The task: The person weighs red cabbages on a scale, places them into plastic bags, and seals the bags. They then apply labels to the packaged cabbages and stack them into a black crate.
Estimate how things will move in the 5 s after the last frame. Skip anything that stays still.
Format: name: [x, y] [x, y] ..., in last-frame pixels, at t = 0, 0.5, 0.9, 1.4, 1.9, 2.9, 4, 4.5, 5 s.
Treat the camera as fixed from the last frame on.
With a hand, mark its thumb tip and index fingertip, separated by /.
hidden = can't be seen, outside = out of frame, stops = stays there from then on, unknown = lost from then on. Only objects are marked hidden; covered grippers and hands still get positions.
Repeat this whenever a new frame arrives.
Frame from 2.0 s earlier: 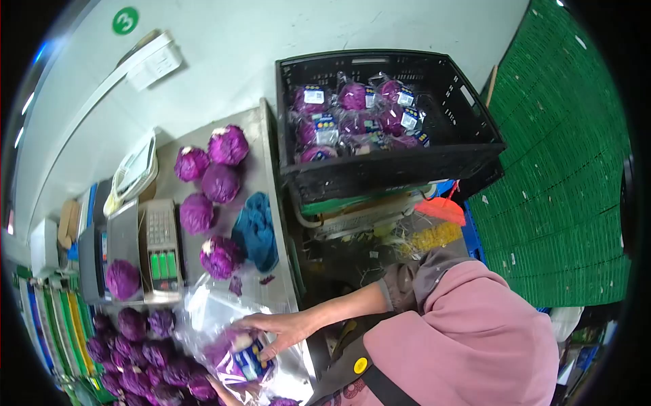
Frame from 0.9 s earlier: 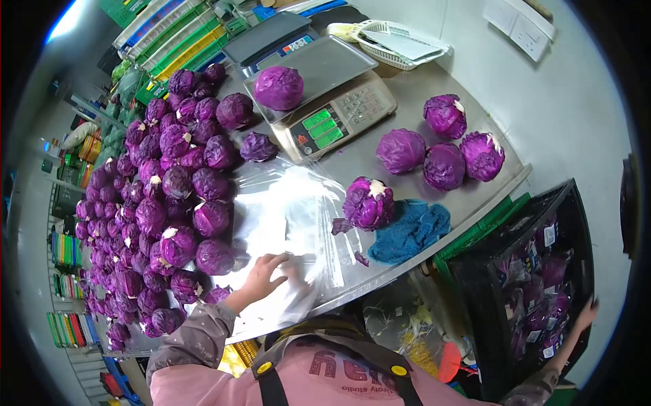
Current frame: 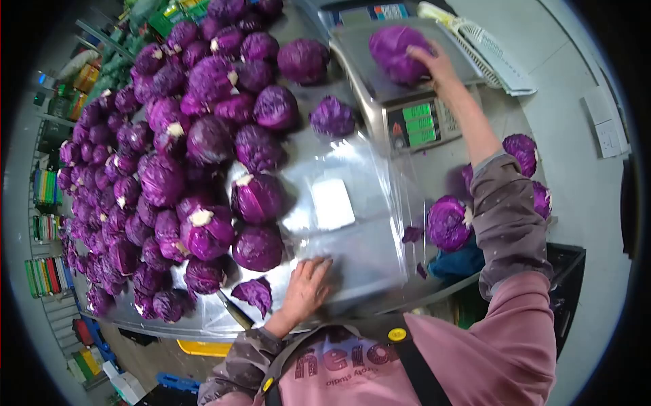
smooth red cabbage: [400, 54] [453, 203] [363, 296] [348, 311] [314, 289] [319, 323] [270, 324] [282, 304] [303, 278]
clear plastic bag: [341, 223] [341, 223] [351, 221] [359, 258] [323, 231] [310, 293] [288, 309] [296, 302] [302, 281]
left hand: [327, 290]/[331, 261] [337, 280]/[341, 271] [343, 271]/[345, 271] [348, 346]/[354, 343] [288, 283]/[289, 281] [253, 286]/[261, 287] [253, 352]/[271, 360] [240, 344]/[262, 347] [266, 317]/[242, 284]
right hand: [406, 52]/[416, 39] [496, 202]/[465, 180] [390, 300]/[377, 275] [365, 326]/[375, 302] [345, 290]/[345, 291] [344, 348]/[351, 349] [261, 395]/[258, 383] [406, 339]/[406, 324] [317, 278]/[313, 271]

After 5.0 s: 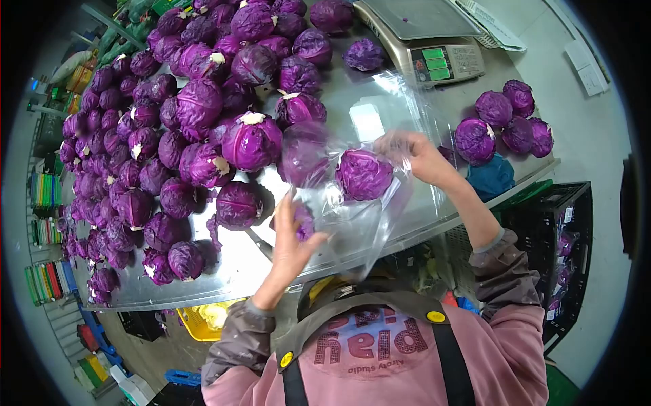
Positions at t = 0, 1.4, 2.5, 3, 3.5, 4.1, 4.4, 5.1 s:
smooth red cabbage: [364, 174] [376, 231] [542, 313] hidden hidden hidden hidden hidden
clear plastic bag: [351, 198] [380, 229] [543, 314] hidden hidden hidden hidden hidden
left hand: [322, 230]/[295, 191] [379, 223]/[373, 199] [496, 219]/[484, 214] [472, 219]/[462, 214] [322, 223]/[329, 211] [113, 226]/[122, 214] [110, 217]/[117, 208] [130, 243]/[110, 228]
right hand: [385, 159]/[379, 155] [397, 209]/[398, 193] [546, 318]/[542, 316] [567, 278]/[567, 275] [508, 210]/[507, 199] [239, 244]/[241, 236] [226, 242]/[228, 235] [238, 255]/[236, 245]

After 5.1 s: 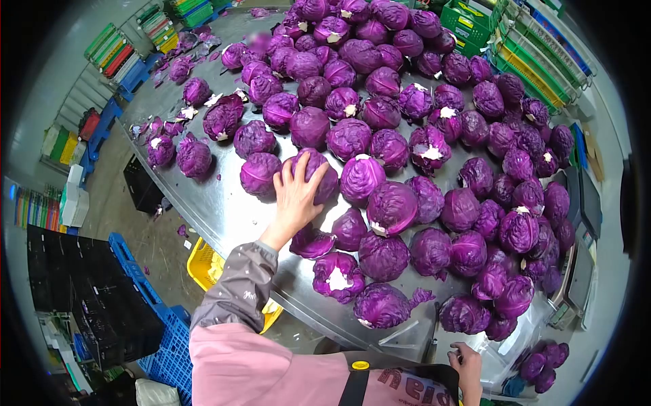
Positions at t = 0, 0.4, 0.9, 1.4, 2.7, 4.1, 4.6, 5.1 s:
large crinkled red cabbage: [310, 177] [314, 201] [292, 185] [463, 290] [587, 293] [587, 308] [561, 358] [564, 359]
left hand: [318, 206]/[325, 166] [302, 199]/[290, 193] [257, 193]/[296, 190] [463, 288]/[468, 279] [502, 358]/[501, 350] [496, 361]/[492, 354] [497, 368]/[494, 359] [488, 371]/[487, 361]
right hand: [451, 356]/[454, 348] [445, 356]/[449, 347] [438, 351]/[442, 338] [518, 333]/[517, 285] [597, 298]/[603, 295] [593, 320]/[590, 311] [567, 360]/[570, 362] [569, 356]/[578, 355]

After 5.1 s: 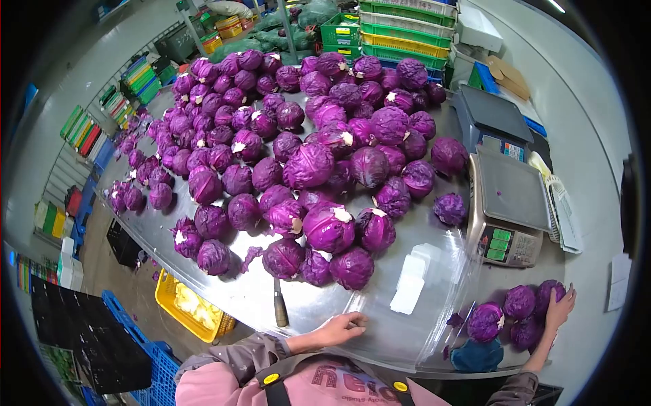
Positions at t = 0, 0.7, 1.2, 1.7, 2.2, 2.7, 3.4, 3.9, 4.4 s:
red cabbage: hidden hidden [173, 108] [204, 103] [200, 99] [204, 151] [219, 148] stops
left hand: [362, 330]/[365, 320] [308, 297]/[316, 284] [187, 160]/[192, 155] [208, 99]/[197, 95] [194, 94]/[203, 95] [197, 138]/[214, 122] [237, 104]/[234, 84] [238, 102]/[231, 86] [237, 105]/[232, 90]
right hand: [556, 291]/[572, 283] [438, 265]/[443, 250] [304, 269]/[308, 262] [286, 252]/[293, 247] [286, 247]/[293, 242] [215, 147]/[241, 158] [225, 159]/[254, 154] stops

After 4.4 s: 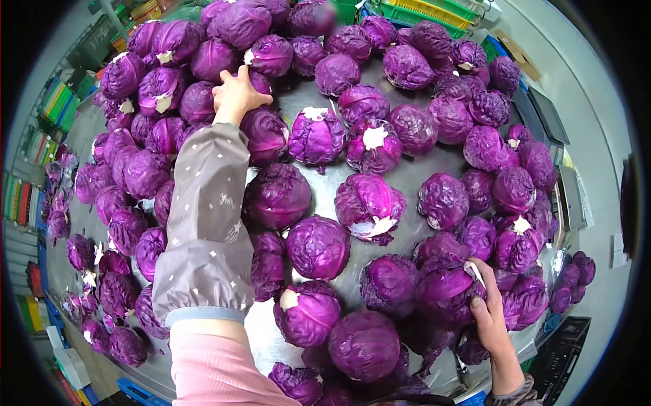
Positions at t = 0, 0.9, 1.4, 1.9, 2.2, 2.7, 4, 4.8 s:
red cabbage: [449, 291] [460, 298] [460, 292] [449, 300] [449, 298] [472, 317] hidden hidden
red cabbage: [251, 87] [246, 99] [246, 99] [261, 102] [269, 106] [245, 77] [583, 258] [584, 218]
left hand: [268, 101]/[242, 68] [253, 79]/[217, 88] [243, 81]/[219, 85] [264, 95]/[242, 81] [276, 95]/[251, 89] [193, 60]/[232, 68] [524, 349]/[522, 338] [523, 344]/[521, 334]
right hand: [472, 299]/[475, 259] [467, 316]/[476, 266] [468, 314]/[474, 264] [468, 326]/[473, 274] [471, 322]/[473, 272] [486, 326]/[509, 273] [595, 262]/[587, 250] [599, 220]/[597, 216]

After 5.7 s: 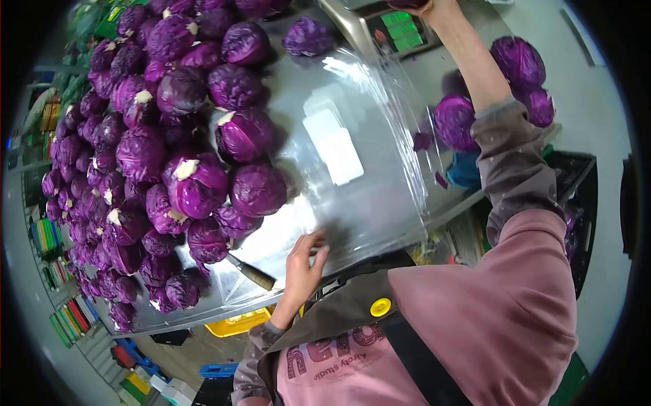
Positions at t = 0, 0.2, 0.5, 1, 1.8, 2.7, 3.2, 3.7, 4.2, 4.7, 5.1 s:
red cabbage: [407, 3] [444, 52] [478, 186] [366, 278] [347, 220] [311, 278] [313, 276] [324, 293] [327, 282] [338, 266] [349, 246]
clear plastic bag: [351, 167] [351, 167] [351, 167] [351, 167] [356, 173] [343, 250] [344, 245] [337, 244] [337, 238] [364, 229] [355, 229]
left hand: [328, 249]/[324, 234] [356, 246]/[361, 226] [345, 240]/[351, 227] [343, 218]/[347, 212] [337, 238]/[344, 226] [300, 335]/[319, 336] [303, 330]/[323, 331] [306, 333]/[332, 330] [305, 331]/[329, 329] [286, 322]/[315, 313] [282, 326]/[310, 319]
right hand: outside [493, 36]/[456, 23] [513, 193]/[491, 167] [412, 275]/[382, 246] [400, 234]/[422, 218] [364, 352]/[381, 361] [313, 354]/[317, 352] [325, 366]/[324, 363] [322, 350]/[328, 339] outside [438, 253]/[442, 234]

